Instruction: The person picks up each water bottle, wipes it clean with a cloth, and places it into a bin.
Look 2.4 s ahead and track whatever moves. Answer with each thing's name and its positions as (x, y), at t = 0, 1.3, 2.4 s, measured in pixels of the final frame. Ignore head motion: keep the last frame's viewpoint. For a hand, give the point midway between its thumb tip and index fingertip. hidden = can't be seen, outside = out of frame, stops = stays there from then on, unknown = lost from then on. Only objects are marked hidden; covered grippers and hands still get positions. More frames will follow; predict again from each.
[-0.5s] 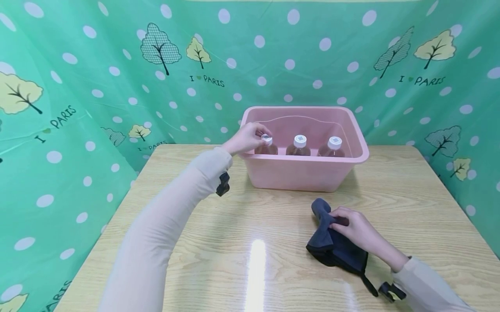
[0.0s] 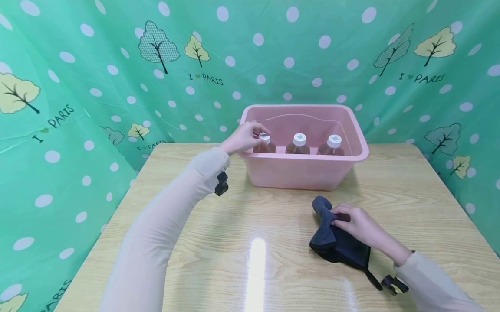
right hand: (329, 221) (317, 229) unknown

